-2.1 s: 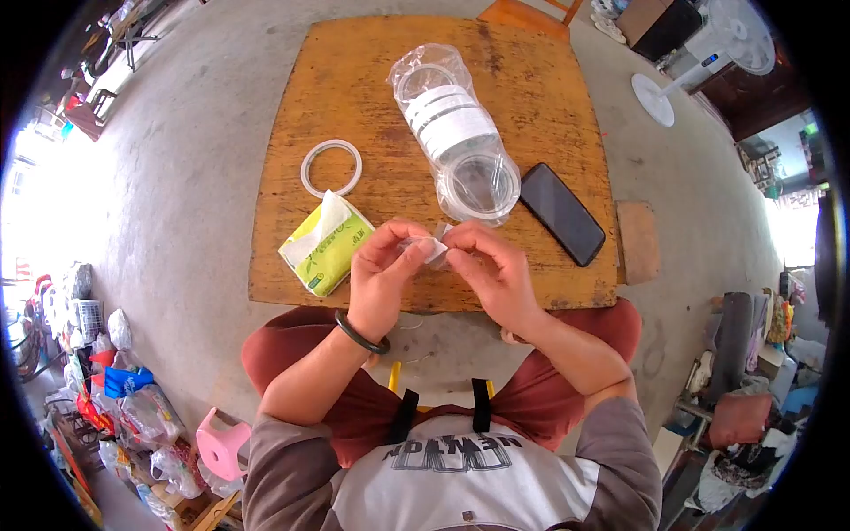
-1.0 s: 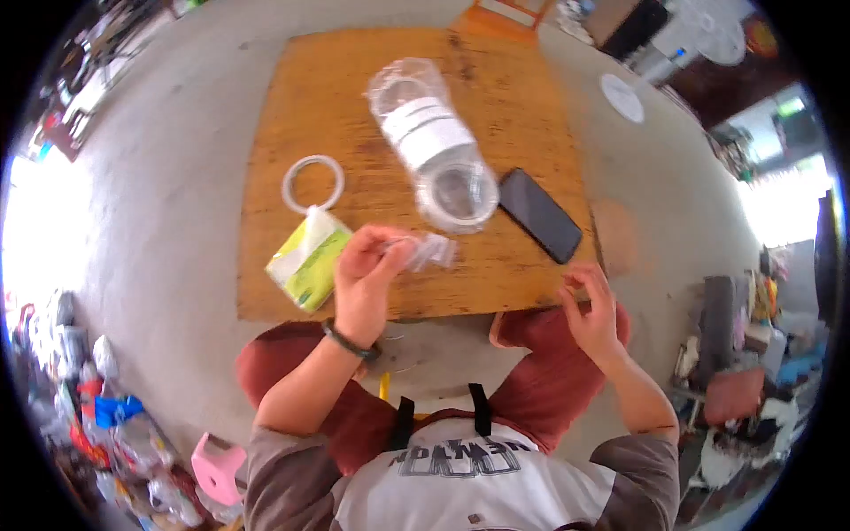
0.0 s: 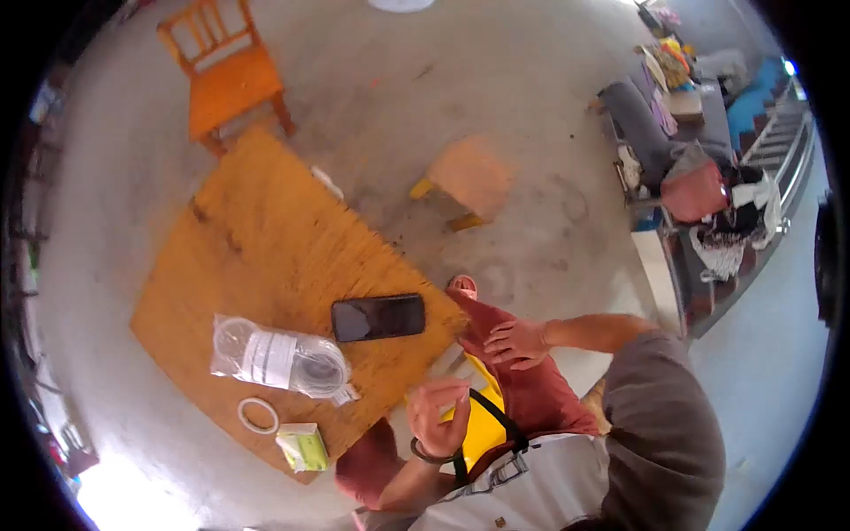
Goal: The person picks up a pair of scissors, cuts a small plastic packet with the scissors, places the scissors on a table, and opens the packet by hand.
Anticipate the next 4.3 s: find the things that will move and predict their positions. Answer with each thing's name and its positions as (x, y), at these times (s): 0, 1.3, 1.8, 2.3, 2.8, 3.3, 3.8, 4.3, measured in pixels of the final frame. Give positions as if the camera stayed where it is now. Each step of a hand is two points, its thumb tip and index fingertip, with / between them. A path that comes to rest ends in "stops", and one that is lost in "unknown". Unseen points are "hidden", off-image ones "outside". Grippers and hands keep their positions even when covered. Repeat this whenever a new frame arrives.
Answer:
small clear plastic packet: (452, 386) (777, 197) (737, 71) outside outside outside outside outside
left hand: (462, 393)/(456, 392) (778, 195)/(777, 194) (736, 66)/(733, 64) outside outside outside outside outside
right hand: (512, 368)/(494, 361) (676, 314)/(667, 319) (707, 213)/(703, 216) (681, 65)/(678, 67) (665, 68)/(665, 72) outside (647, 7)/(647, 10) outside

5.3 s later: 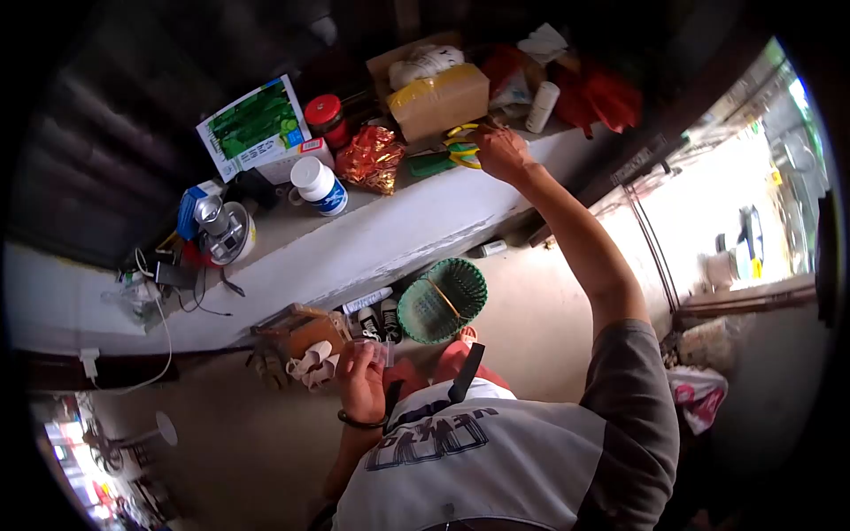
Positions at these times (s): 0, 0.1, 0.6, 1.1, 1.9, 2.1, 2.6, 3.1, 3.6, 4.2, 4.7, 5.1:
small clear plastic packet: (380, 354) (381, 347) (378, 339) (359, 307) (363, 312) (365, 314) (371, 319) (370, 319) (370, 319) (368, 320) (370, 324) (371, 327)
yellow-handled scissors: (475, 146) (468, 145) (474, 142) (442, 310) (425, 320) (428, 320) (432, 324) stops
left hand: (364, 347)/(362, 346) (363, 342)/(360, 341) (365, 334)/(364, 333) (343, 299)/(344, 297) (357, 309)/(354, 303) (361, 313)/(357, 303) (366, 321)/(357, 306) (367, 319)/(359, 306) (362, 317)/(356, 306) stops
right hand: (481, 150)/(468, 138) (478, 146)/(460, 135) (477, 148)/(459, 132) (450, 331)/(457, 293) (426, 351)/(438, 306) (435, 350)/(443, 307) (438, 354)/(447, 311) (435, 355)/(447, 314) (435, 353)/(446, 314) (432, 352)/(442, 313) (435, 352)/(444, 314) (439, 352)/(448, 318)

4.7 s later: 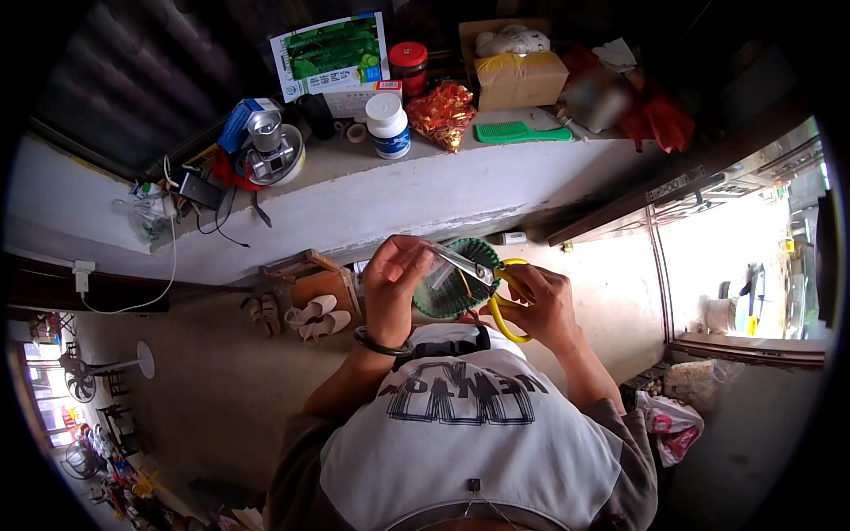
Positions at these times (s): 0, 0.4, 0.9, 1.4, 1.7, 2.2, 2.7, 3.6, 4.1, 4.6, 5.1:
small clear plastic packet: (437, 264) (438, 268) (440, 269) (443, 264) (441, 265) (448, 277) (448, 281) (436, 255) (440, 262) stops
yellow-handled scissors: (491, 277) (492, 281) (493, 281) (502, 279) (524, 263) (494, 240) (490, 240) (482, 285) stops
left hand: (428, 253)/(423, 246) (429, 256)/(423, 249) (431, 258)/(425, 251) (429, 250)/(429, 247) (420, 247)/(422, 236) (443, 266)/(437, 243) (438, 277)/(440, 273) (419, 263)/(418, 253) (424, 271)/(423, 256) (429, 274)/(430, 263) (430, 272)/(431, 264)
right hand: (489, 307)/(508, 271) (492, 308)/(509, 275) (493, 309)/(510, 276) (492, 305)/(513, 275) (505, 295)/(518, 263) (458, 270)/(471, 246) (460, 267)/(475, 242) (482, 311)/(499, 276) stops

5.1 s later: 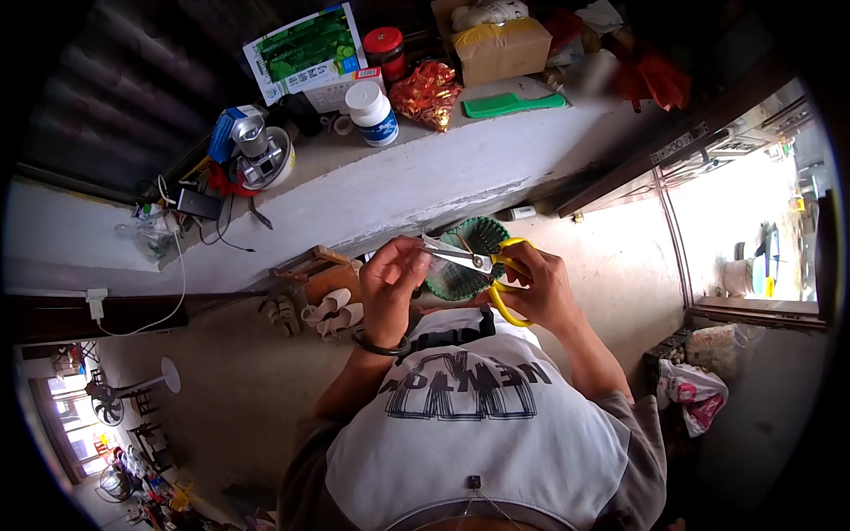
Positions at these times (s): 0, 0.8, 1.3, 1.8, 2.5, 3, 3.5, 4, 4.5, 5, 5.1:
small clear plastic packet: (433, 251) (435, 249) (434, 249) (436, 240) (451, 248) (409, 234) (402, 228) (401, 231) (403, 236) (406, 241) (407, 244)
yellow-handled scissors: (487, 265) (489, 265) (489, 265) (504, 259) (498, 219) (483, 222) (477, 256) (478, 259) (478, 263) stops
left hand: (422, 257)/(424, 248) (426, 253)/(427, 246) (426, 254)/(426, 247) (421, 246)/(423, 243) (432, 256)/(442, 252) (416, 246)/(414, 243) (406, 238)/(406, 241) (408, 243)/(409, 238) (412, 249)/(411, 237) (414, 257)/(412, 236) (417, 259)/(415, 237)
right hand: (489, 292)/(503, 256) (485, 294)/(505, 257) (484, 292)/(506, 259) (487, 291)/(512, 260) (465, 244)/(474, 224) (462, 256)/(478, 226) (472, 288)/(496, 246) (471, 289)/(500, 244) (472, 292)/(499, 248) (471, 299)/(497, 254) (472, 301)/(498, 255)

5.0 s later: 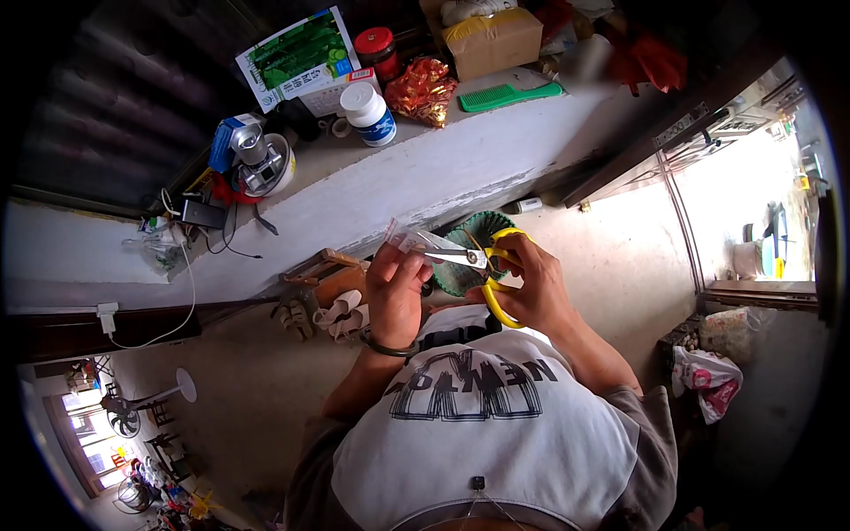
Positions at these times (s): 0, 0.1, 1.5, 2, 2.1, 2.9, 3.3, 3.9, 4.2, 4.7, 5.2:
small clear plastic packet: (406, 239) (408, 241) (426, 244) (431, 249) (433, 248) (431, 262) (432, 259) (403, 243) stops
yellow-handled scissors: (482, 260) (483, 262) (506, 220) (484, 225) (477, 226) (474, 235) (481, 236) (483, 269) stops
left hand: (416, 255)/(412, 233) (419, 256)/(415, 234) (437, 256)/(438, 238) (442, 268)/(444, 246) (445, 270)/(446, 242) (443, 284)/(446, 245) (438, 275)/(439, 247) (415, 254)/(414, 232) (418, 257)/(414, 232) stops
right hand: (476, 294)/(500, 247) (476, 295)/(500, 248) (476, 255)/(487, 229) (461, 256)/(467, 233) (461, 259)/(465, 236) (459, 272)/(464, 248) (462, 271)/(470, 246) (469, 306)/(497, 256) (470, 307)/(499, 256) (470, 306)/(497, 261) (472, 305)/(500, 264)

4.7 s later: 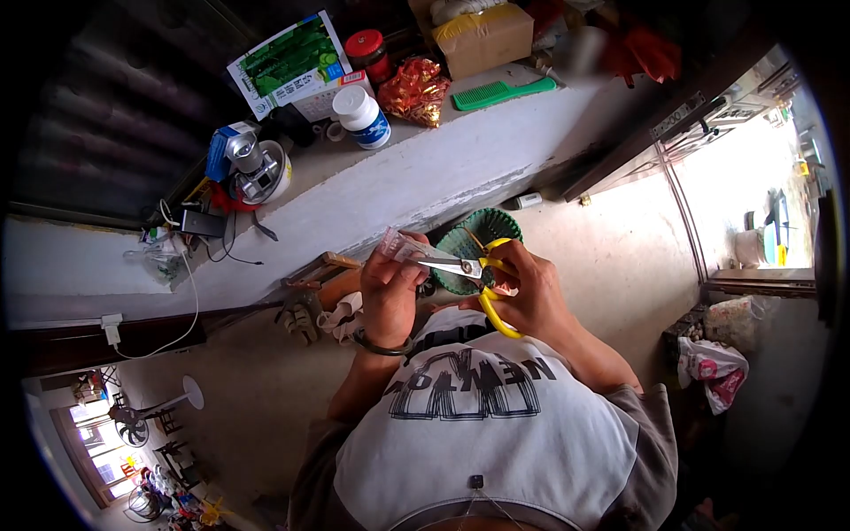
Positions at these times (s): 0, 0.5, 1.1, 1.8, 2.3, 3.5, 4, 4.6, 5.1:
small clear plastic packet: (401, 248) (401, 249) (401, 247) (401, 246) (401, 247) (418, 246) (410, 261) (368, 291) (378, 280)
yellow-handled scissors: (478, 269) (480, 270) (482, 268) (481, 266) (482, 265) (505, 229) (463, 235) (407, 247) (404, 238)
left hand: (414, 263)/(409, 236) (417, 263)/(413, 238) (419, 261)/(415, 239) (417, 256)/(413, 237) (417, 256)/(415, 238) (424, 260)/(422, 238) (415, 275)/(410, 255) (356, 286)/(353, 285) (384, 292)/(378, 288)
right hand: (469, 306)/(494, 260) (471, 305)/(497, 264) (473, 301)/(500, 263) (474, 293)/(501, 259) (474, 294)/(502, 257) (475, 262)/(482, 231) (435, 270)/(448, 242) (383, 280)/(393, 257) (395, 273)/(391, 249)

